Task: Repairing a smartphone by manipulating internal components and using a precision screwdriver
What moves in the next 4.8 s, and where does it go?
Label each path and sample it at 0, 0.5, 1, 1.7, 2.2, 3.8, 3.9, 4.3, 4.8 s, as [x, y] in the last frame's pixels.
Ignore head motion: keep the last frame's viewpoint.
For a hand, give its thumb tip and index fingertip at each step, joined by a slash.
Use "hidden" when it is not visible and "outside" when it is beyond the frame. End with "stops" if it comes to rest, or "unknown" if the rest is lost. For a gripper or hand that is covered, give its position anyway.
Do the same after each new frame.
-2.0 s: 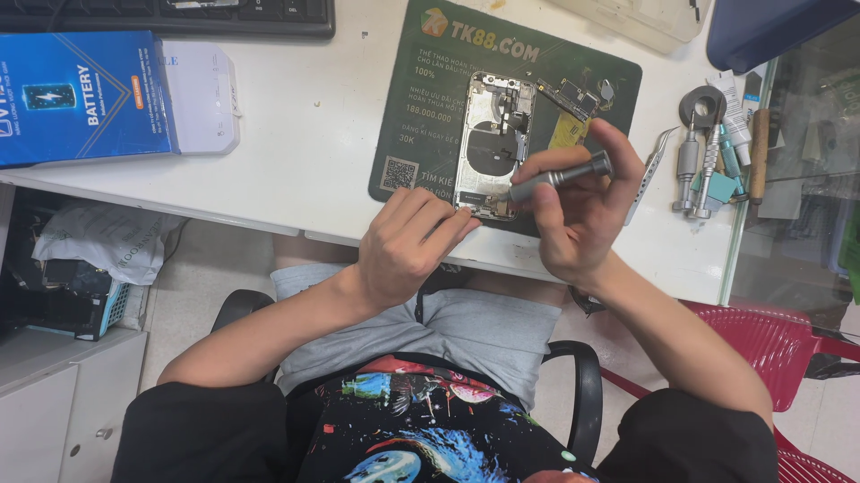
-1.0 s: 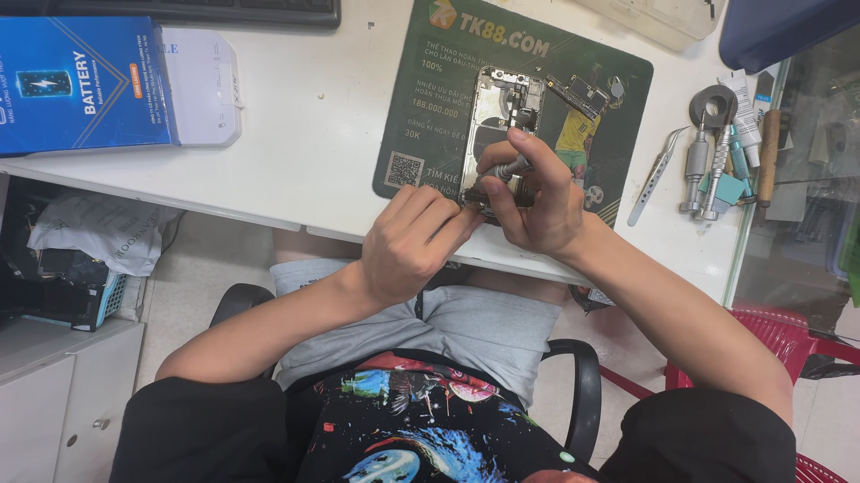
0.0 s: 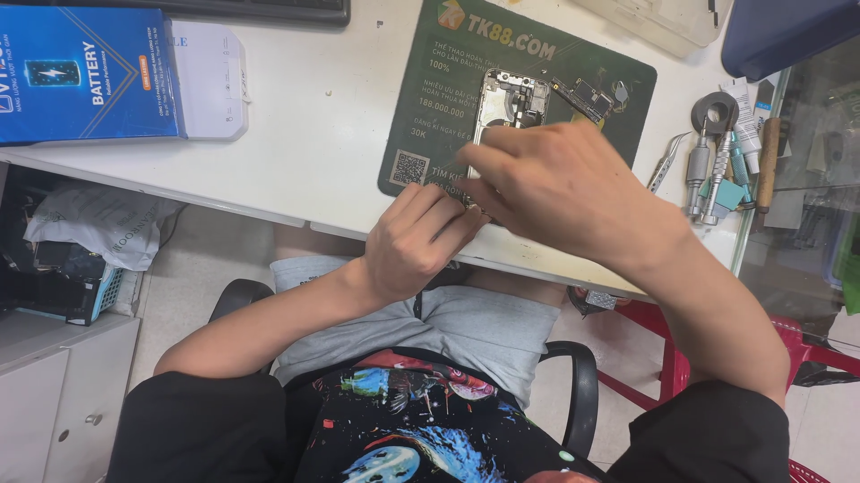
left hand: [478, 210]/[472, 215] [482, 213]/[473, 217] [477, 213]/[470, 218] [480, 212]/[470, 220] [484, 215]/[469, 221] [471, 215]/[468, 150] [470, 218]/[464, 157] [496, 212]/[466, 172] [476, 186]/[466, 176]
right hand: [470, 185]/[473, 166] [468, 187]/[498, 176] [472, 195]/[478, 171] [466, 190]/[497, 182] [473, 182]/[493, 177] unknown

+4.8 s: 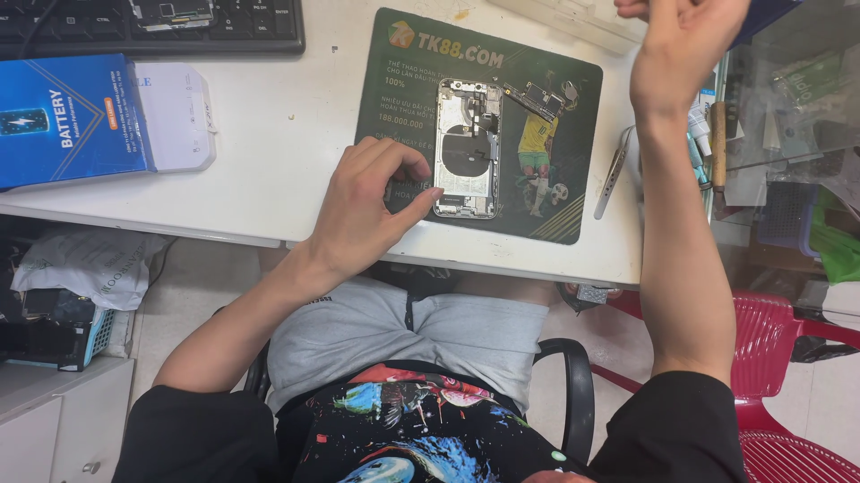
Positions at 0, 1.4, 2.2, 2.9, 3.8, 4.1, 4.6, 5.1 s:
silver precision screwdriver with flared cap: hidden [495, 134] [494, 133] [506, 143] [479, 179] [476, 184] hidden hidden
right hand: outside [490, 128]/[511, 83] [488, 130]/[507, 87] [498, 143]/[531, 91] [471, 185]/[477, 143] [460, 188]/[464, 148] [457, 210]/[432, 215] [436, 219]/[443, 191]

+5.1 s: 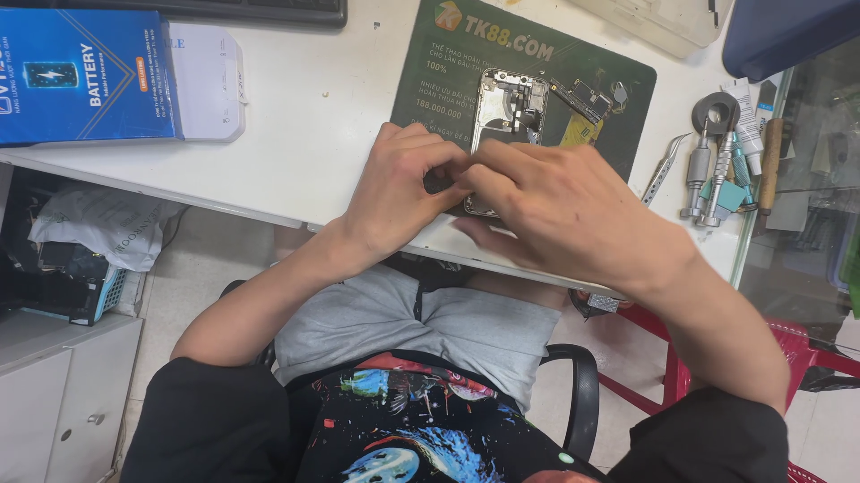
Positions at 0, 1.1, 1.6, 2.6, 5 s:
left hand: [474, 184]/[462, 182] [476, 195]/[462, 191] [461, 185]/[459, 187] [494, 213]/[498, 211] [496, 211]/[496, 215]
right hand: [473, 217]/[484, 189] [462, 201]/[508, 205] [466, 207]/[447, 171] [520, 222]/[509, 210] unknown

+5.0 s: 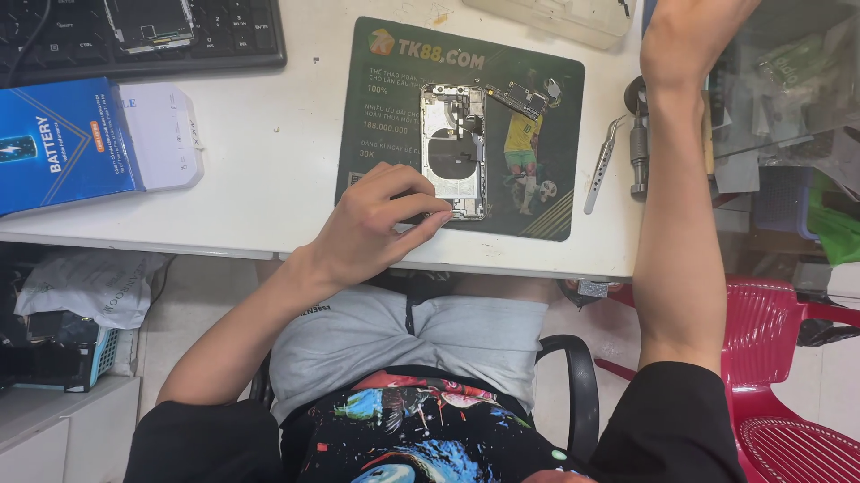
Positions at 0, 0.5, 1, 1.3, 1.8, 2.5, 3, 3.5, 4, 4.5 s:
silver precision screwdriver with flared cap: hidden hidden hidden [540, 106] [481, 144] [595, 137] [587, 138] stops
left hand: [445, 211]/[447, 215] [445, 211]/[446, 213] [444, 201]/[447, 193] [440, 181]/[437, 160] [437, 182]/[432, 180] [430, 182]/[434, 181] [433, 178]/[432, 184] [433, 178]/[432, 184] [431, 173]/[440, 173] [435, 178]/[440, 177]

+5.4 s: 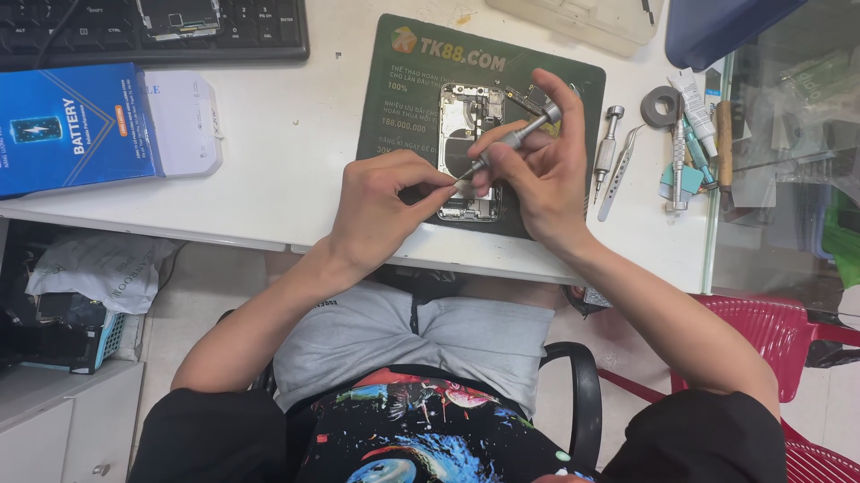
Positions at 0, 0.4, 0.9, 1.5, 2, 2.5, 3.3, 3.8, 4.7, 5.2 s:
gray metal precision screwdriver: [509, 142] [506, 141] [504, 141] [500, 142] [529, 142] [553, 179] [546, 182] [537, 196] hidden hidden
left hand: [454, 185]/[452, 185] [452, 185]/[451, 187] [454, 186]/[453, 184] [451, 183]/[451, 180] [463, 199]/[453, 173] [473, 220]/[480, 199] [463, 214]/[483, 213] [461, 209]/[481, 214] [470, 203]/[474, 209] [461, 199]/[475, 211]
right hand: [491, 146]/[534, 81] [492, 141]/[522, 90] [490, 140]/[518, 92] [488, 140]/[514, 95] [508, 143]/[541, 93] [534, 186]/[575, 136] [524, 190]/[553, 147] [515, 196]/[503, 195] [495, 201]/[503, 178] [507, 202]/[498, 167]

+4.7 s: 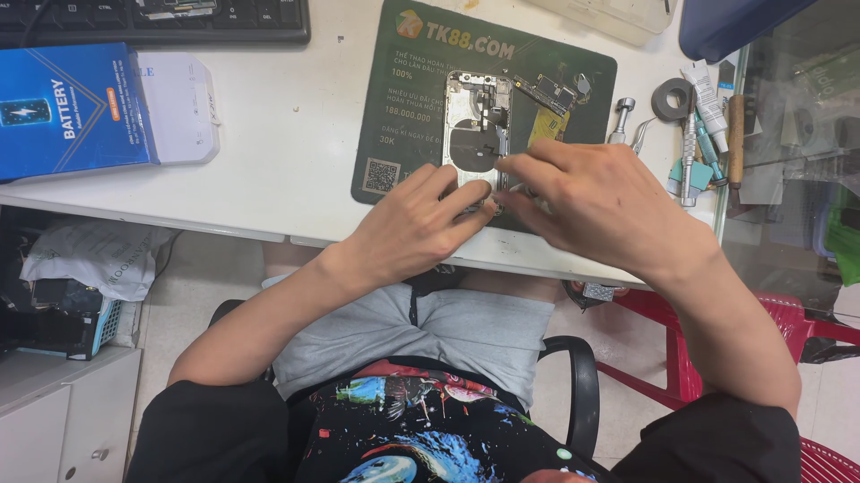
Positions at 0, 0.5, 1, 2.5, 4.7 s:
gray metal precision screwdriver: hidden hidden hidden [689, 184] [672, 163]
left hand: [478, 197]/[481, 203] [469, 193]/[483, 205] [473, 195]/[482, 206] [464, 207]/[463, 205] [462, 209]/[467, 201]
right hand: [503, 196]/[513, 172] [516, 197]/[507, 160] [507, 199]/[522, 180] [682, 168]/[677, 164] unknown

